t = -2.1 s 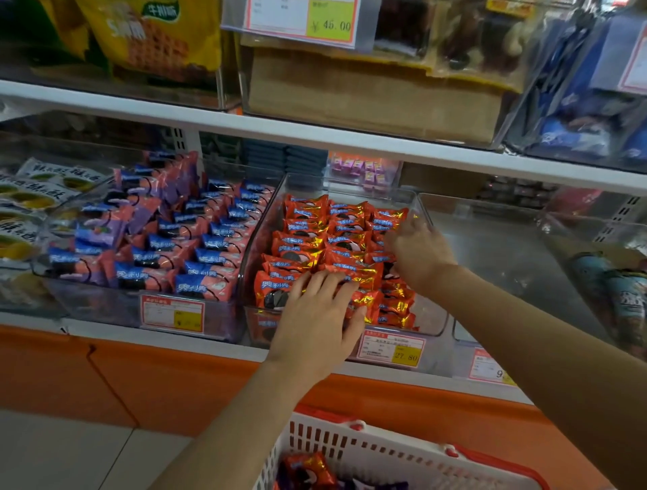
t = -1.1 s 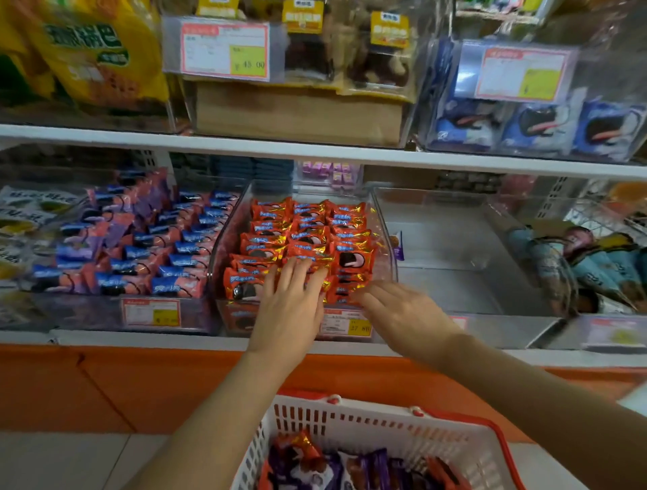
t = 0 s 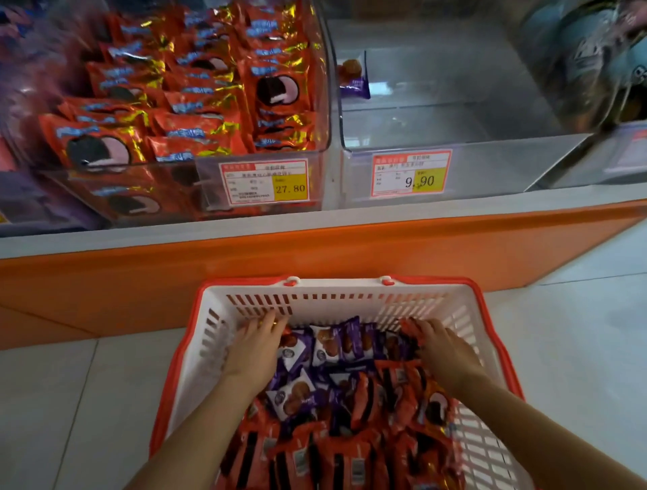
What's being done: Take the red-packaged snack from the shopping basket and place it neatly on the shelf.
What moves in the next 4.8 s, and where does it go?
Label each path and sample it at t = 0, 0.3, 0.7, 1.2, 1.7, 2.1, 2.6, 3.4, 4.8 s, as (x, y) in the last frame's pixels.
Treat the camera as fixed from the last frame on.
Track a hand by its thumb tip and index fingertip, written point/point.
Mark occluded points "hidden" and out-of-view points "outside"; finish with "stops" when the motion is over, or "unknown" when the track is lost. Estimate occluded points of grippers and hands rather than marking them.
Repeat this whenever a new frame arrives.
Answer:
red cookie snack packet: (409, 328) (408, 329) (397, 328) (379, 312) (404, 272) (374, 278) (304, 189) (252, 59) (204, 62)
red cookie snack packet: (284, 332) (270, 341) (294, 331) (326, 318) (333, 294) (248, 250) (191, 208) (152, 215) (270, 185)
left hand: (264, 341)/(286, 302) (255, 339)/(266, 319) (279, 346)/(279, 336) (308, 291)/(301, 296) (323, 317)/(310, 280) (188, 222)/(207, 223) (163, 228)/(36, 149) (125, 216)/(51, 188) (186, 172)/(159, 102)
right hand: (422, 342)/(412, 317) (422, 340)/(416, 320) (395, 333)/(396, 316) (375, 304)/(371, 301) (383, 289)/(376, 266) (363, 259)/(345, 236) (318, 167)/(325, 134) (283, 82)/(272, 56) (227, 199)/(203, 126)

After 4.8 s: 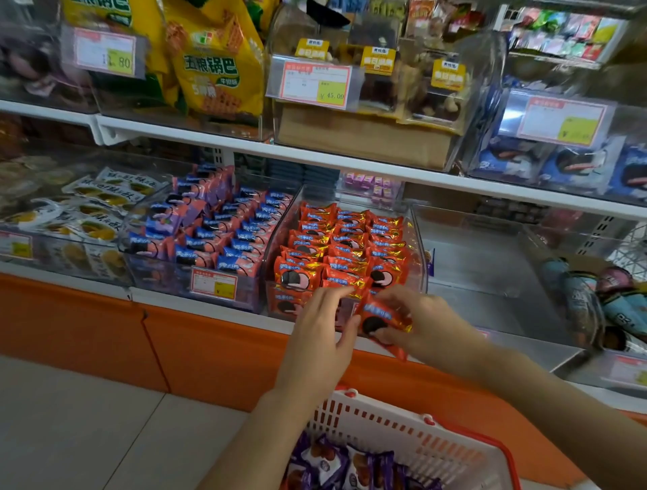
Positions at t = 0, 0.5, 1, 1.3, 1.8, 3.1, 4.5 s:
red cookie snack packet: (384, 323) (384, 270) (383, 280) (383, 286) stops
left hand: (364, 312)/(361, 281) (343, 330)/(344, 286) (345, 349)/(344, 296) (347, 333)/(344, 285) (340, 330)/(344, 278) outside (384, 385)/(347, 317)
right hand: (371, 327)/(367, 290) (392, 270)/(395, 253) (382, 284)/(384, 261) (384, 287)/(379, 260) (393, 329)/(380, 290) outside (456, 374)/(393, 360)

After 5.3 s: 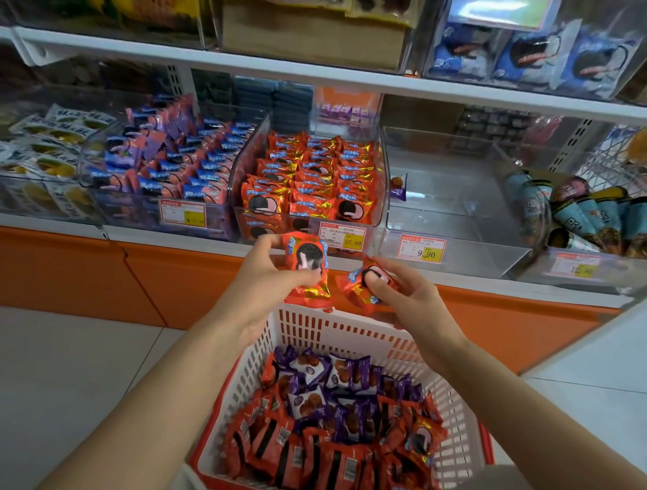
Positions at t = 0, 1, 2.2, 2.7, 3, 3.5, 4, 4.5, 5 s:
red cookie snack packet: (369, 283) (350, 199) (348, 208) (347, 200) hidden hidden hidden hidden hidden
red cookie snack packet: (307, 268) (285, 240) (299, 237) (327, 230) (357, 203) (349, 212) (347, 212) (354, 215) (354, 215)
left hand: (324, 278)/(302, 241) (290, 248)/(276, 217) (311, 237)/(281, 212) (326, 233)/(311, 215) (309, 244)/(308, 207) (312, 245)/(308, 200) (312, 245)/(308, 199) (305, 250)/(309, 202) (298, 333)/(308, 312)
right hand: (366, 273)/(366, 256) (351, 198)/(352, 165) (354, 215)/(343, 176) (326, 232)/(327, 211) (357, 196)/(361, 173) (353, 212)/(345, 194) (356, 226)/(345, 200) (369, 249)/(355, 209) (376, 357)/(360, 333)

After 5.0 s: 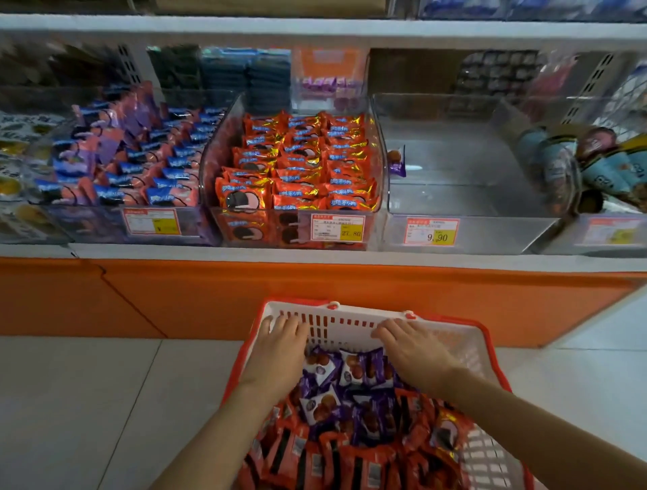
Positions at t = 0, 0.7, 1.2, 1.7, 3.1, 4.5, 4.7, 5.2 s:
red cookie snack packet: hidden hidden (376, 392) (371, 352) (358, 284) (264, 103) stops
red cookie snack packet: hidden hidden (321, 406) (325, 340) (295, 304) (189, 123) (184, 123) (209, 113)
left hand: (301, 340)/(309, 315) (285, 463)/(297, 425) (334, 417)/(325, 383) (354, 362)/(335, 340) (306, 306)/(298, 302) (194, 123)/(171, 117) (191, 122)/(171, 119) (204, 96)/(185, 89)
right hand: (390, 356)/(369, 331) (363, 467)/(348, 433) (373, 403)/(372, 375) (349, 387)/(358, 337) (361, 294)/(364, 268) (268, 96)/(286, 92) (271, 99)/(290, 84) (229, 75)/(223, 101)

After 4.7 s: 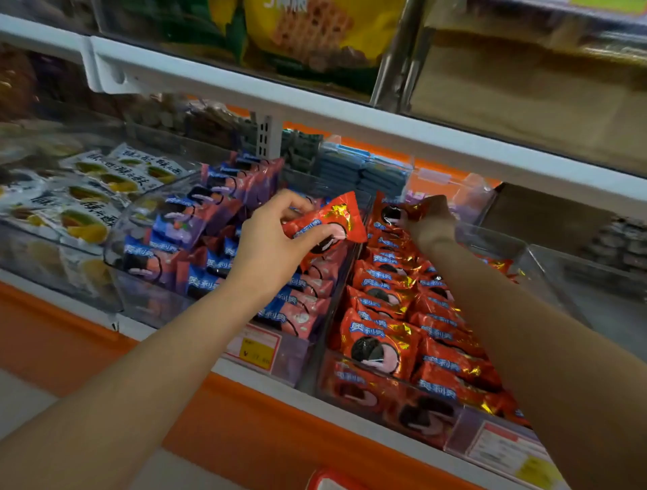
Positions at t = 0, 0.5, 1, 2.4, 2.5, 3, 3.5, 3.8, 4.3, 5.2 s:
red cookie snack packet: (329, 224) (371, 225) (430, 227) (396, 230) stops
left hand: (342, 228)/(318, 217) (378, 208)/(357, 193) (373, 263)/(371, 260) (354, 350)/(342, 308) (345, 417)/(355, 361) outside outside outside outside outside
right hand: (404, 212)/(428, 203) (411, 191)/(380, 212) (425, 234)/(433, 233) (478, 352)/(470, 327) (503, 413)/(497, 392) outside outside outside outside outside

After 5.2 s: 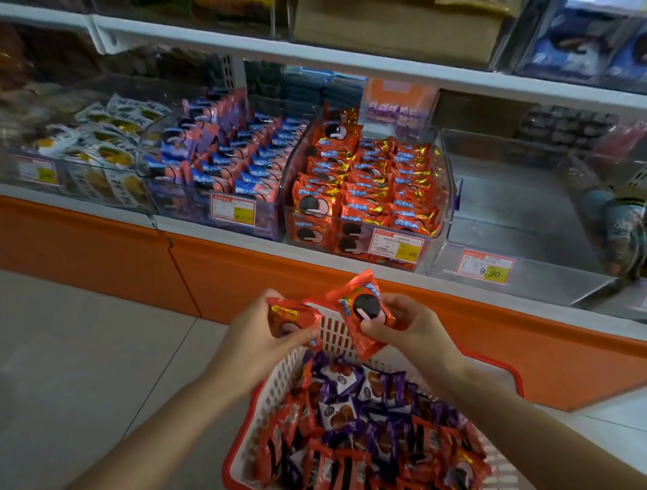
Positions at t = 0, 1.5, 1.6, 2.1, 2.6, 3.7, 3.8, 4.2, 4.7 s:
red cookie snack packet: (364, 311) (331, 135) (325, 135) (312, 123) hidden hidden hidden hidden hidden
red cookie snack packet: (293, 320) (271, 177) (273, 175) (292, 174) (337, 137) (329, 143) stops
left hand: (323, 331)/(298, 316) (283, 181)/(271, 171) (285, 179)/(273, 169) (300, 170)/(283, 140) (291, 204)/(291, 187) (290, 275)/(308, 232) (292, 311)/(310, 269) (316, 377)/(333, 347) (305, 438)/(320, 407)
right hand: (358, 322)/(364, 300) (330, 139)/(340, 113) (327, 130)/(331, 114) (305, 183)/(302, 167) (340, 135)/(354, 126) (380, 294)/(363, 251) (397, 353)/(383, 303) (420, 383)/(405, 355) outside/(395, 466)

